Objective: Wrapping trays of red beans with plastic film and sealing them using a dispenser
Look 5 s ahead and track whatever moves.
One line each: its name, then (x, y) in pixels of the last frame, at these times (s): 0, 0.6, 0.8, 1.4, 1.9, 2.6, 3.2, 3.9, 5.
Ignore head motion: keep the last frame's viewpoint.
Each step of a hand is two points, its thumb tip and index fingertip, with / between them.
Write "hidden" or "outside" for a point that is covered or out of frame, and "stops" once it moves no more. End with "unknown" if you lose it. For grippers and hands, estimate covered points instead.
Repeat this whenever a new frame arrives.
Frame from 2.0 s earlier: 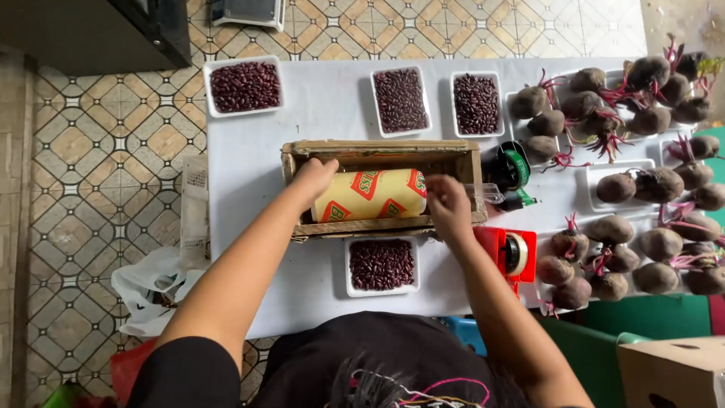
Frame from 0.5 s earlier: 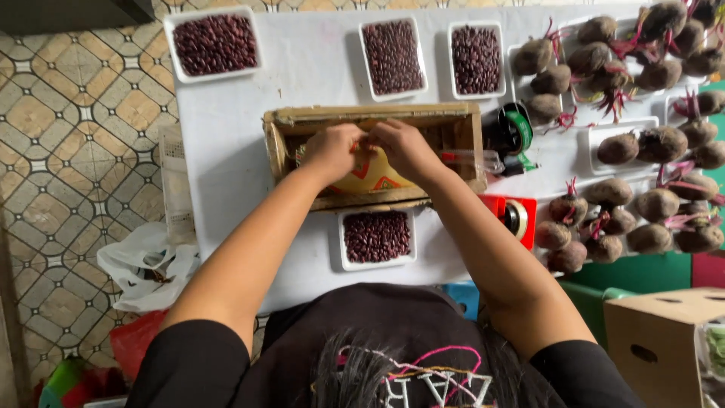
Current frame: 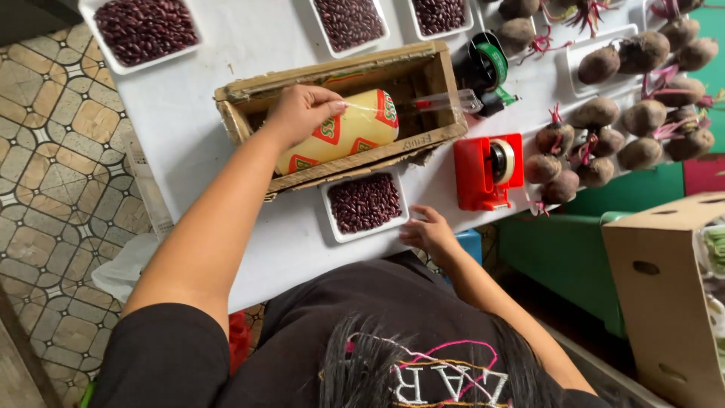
white tray of red beans: (365, 204) (366, 208) (377, 221) (358, 186) (349, 164) (336, 152) (331, 145) (332, 140) (327, 138)
yellow roll of plastic film: (336, 133) (335, 130) (336, 129) (328, 129) (327, 123) (324, 116) (323, 108) (326, 113) (323, 126)
left hand: (343, 107)/(346, 104) (345, 109)/(347, 108) (350, 111)/(351, 111) (344, 60)/(352, 64) (343, 46)/(353, 55) (341, 39)/(349, 47) (335, 19)/(344, 30) (347, 35)/(354, 46) (361, 198)/(368, 188)
right hand: (410, 222)/(412, 208) (401, 217)/(403, 206) (410, 229)/(411, 215) (402, 196)/(404, 179) (390, 179)/(392, 162) (383, 168)/(383, 151) (377, 165)/(381, 147) (378, 158)/(379, 142) (390, 156)/(389, 148)

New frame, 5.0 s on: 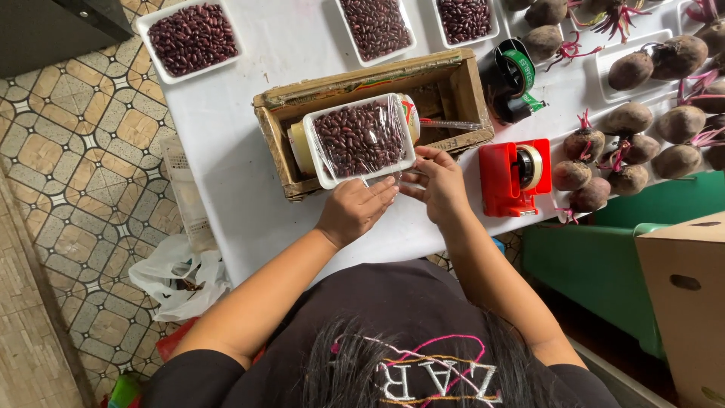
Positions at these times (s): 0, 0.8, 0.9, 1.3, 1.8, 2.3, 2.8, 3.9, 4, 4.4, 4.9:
white tray of red beans: (359, 139) (360, 140) (362, 140) (359, 148) (359, 148) (359, 148) (352, 129) (352, 116) (353, 115) (354, 117) (359, 122)
left hand: (391, 197)/(397, 188) (389, 195)/(394, 185) (388, 196)/(393, 187) (354, 209)/(371, 212) (310, 216)/(335, 204) (313, 198)/(318, 205) (305, 179)/(311, 181) (315, 148)/(316, 155) (318, 150)/(324, 154) (318, 149)/(326, 151) (325, 164)/(334, 153)
right hand: (417, 159)/(417, 150) (441, 179)/(437, 178) (437, 185)/(431, 183) (422, 177)/(420, 175) (427, 180)/(426, 177) (423, 176)/(422, 175) (427, 152)/(421, 149) (406, 127)/(401, 133) (407, 127)/(404, 131) (409, 129)/(419, 124) (417, 141)/(409, 114)

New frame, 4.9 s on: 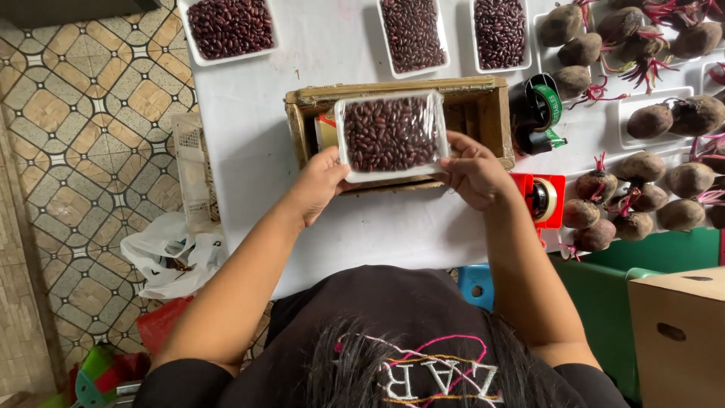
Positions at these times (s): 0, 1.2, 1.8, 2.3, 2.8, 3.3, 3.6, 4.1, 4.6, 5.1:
white tray of red beans: (391, 135) (383, 38) (388, 14) (380, 13) (379, 29) (378, 12) (374, 13) (375, 14) (375, 12) (380, 23)
clear and red cutter: hidden hidden hidden hidden hidden (481, 94) (385, 74) (353, 67) (352, 66) (369, 70)
left hand: (348, 169)/(357, 160) (334, 30)/(314, 16) outside outside (308, 2)/(323, 19) outside/(356, 2) outside/(351, 2) outside/(330, 4) outside/(337, 3) outside/(339, 15)
right hand: (442, 161)/(437, 133) (428, 74)/(428, 38) (436, 60)/(438, 29) (422, 55)/(424, 26) (464, 137)/(453, 118) (503, 112)/(508, 109) (400, 87)/(404, 80) (395, 72)/(368, 63) (392, 73)/(365, 62) (406, 75)/(375, 66)

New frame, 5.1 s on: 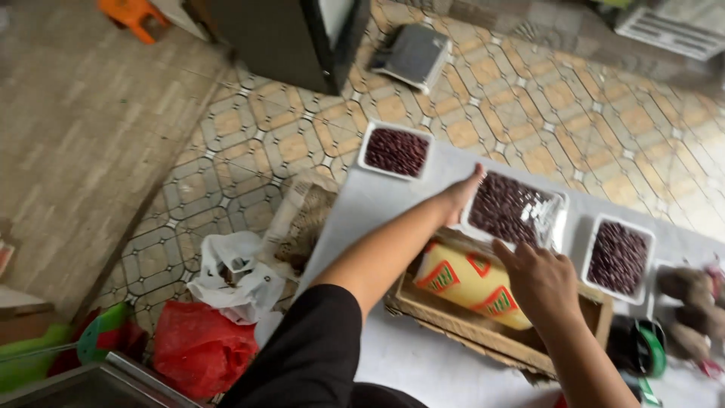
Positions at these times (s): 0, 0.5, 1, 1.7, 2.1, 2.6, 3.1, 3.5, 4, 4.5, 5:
white tray of red beans: (513, 212) (514, 212) (519, 200) (544, 194) (544, 229) (512, 340) outside (500, 406) (480, 403) (477, 395) (458, 365)
clear and red cutter: (489, 245) (527, 266) (618, 310) (568, 311) stops
left hand: (473, 162)/(479, 185) (482, 160)/(477, 179) (485, 149)/(482, 169) (529, 121)/(506, 149) (521, 159)/(498, 182) (474, 279)/(504, 324) (460, 351)/(504, 364) (458, 368)/(500, 374) (436, 354)/(479, 369) (414, 336)/(470, 353) (395, 318)/(450, 331)
right hand: (519, 264)/(495, 243) (557, 288)/(540, 260) (636, 341)/(622, 312) (587, 289)/(603, 257) (560, 304)/(566, 294) (584, 390)/(555, 338) (622, 407)/(589, 373) (588, 379)/(579, 380) (589, 384)/(573, 384) outside/(560, 391) outside/(573, 392)

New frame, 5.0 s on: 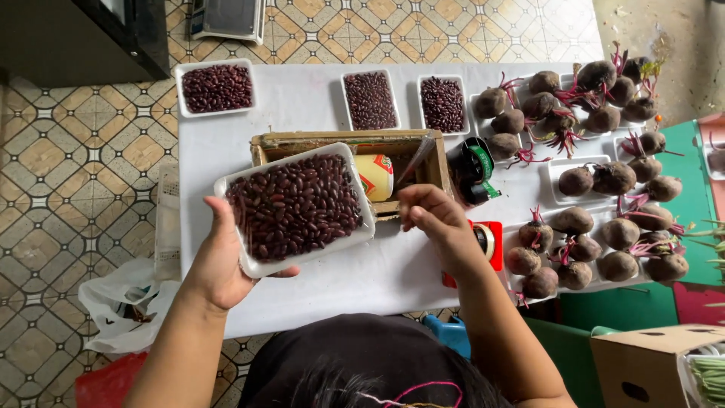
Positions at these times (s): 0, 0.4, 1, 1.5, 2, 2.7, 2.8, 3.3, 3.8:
white tray of red beans: (297, 209) (314, 213) (322, 222) (332, 229) (337, 230) (351, 238) (355, 240) (363, 233) (317, 196)
left hand: (201, 184)/(286, 190) (224, 183)/(303, 190) (241, 192)/(312, 201) (252, 204)/(314, 206) (256, 212)/(303, 210) (271, 214)/(331, 202) (277, 212)/(334, 207) (292, 208)/(342, 207) (237, 191)/(289, 181)
right hand: (411, 210)/(406, 191) (386, 207)/(387, 212) (399, 194)/(385, 200) (404, 182)/(399, 191) (418, 182)/(414, 191) (407, 189)/(394, 197) (408, 189)/(393, 195) (418, 198)/(396, 198) (399, 211)/(384, 210)

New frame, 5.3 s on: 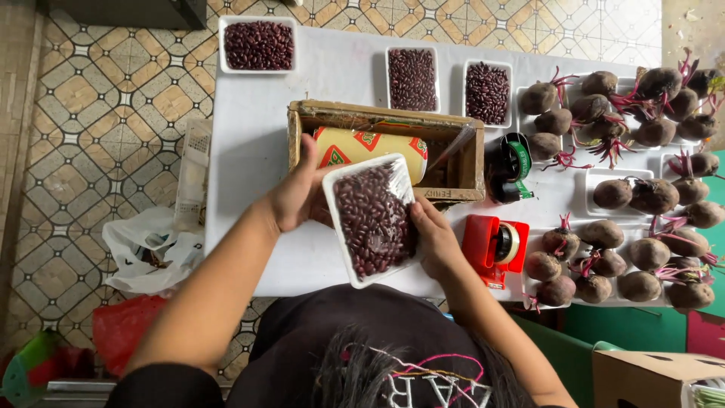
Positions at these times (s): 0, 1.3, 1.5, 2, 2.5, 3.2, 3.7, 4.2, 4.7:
white tray of red beans: (373, 220) (385, 255) (382, 258) (380, 262) (377, 259) (375, 259) (369, 263) (367, 265) (361, 256)
left hand: (303, 136)/(372, 172) (347, 195)/(378, 196) (370, 192)/(393, 201) (377, 211)/(362, 217) (367, 175)/(375, 194) (368, 180)/(365, 192) (360, 199)/(352, 210) (354, 221)/(359, 233) (337, 215)/(355, 204)
right hand: (409, 204)/(395, 190) (422, 174)/(418, 185) (415, 180)/(413, 189) (411, 182)/(411, 192) (415, 182)/(414, 192) (410, 182)/(410, 190) (395, 209)/(398, 207) (392, 219)/(385, 220) (402, 210)/(374, 218)

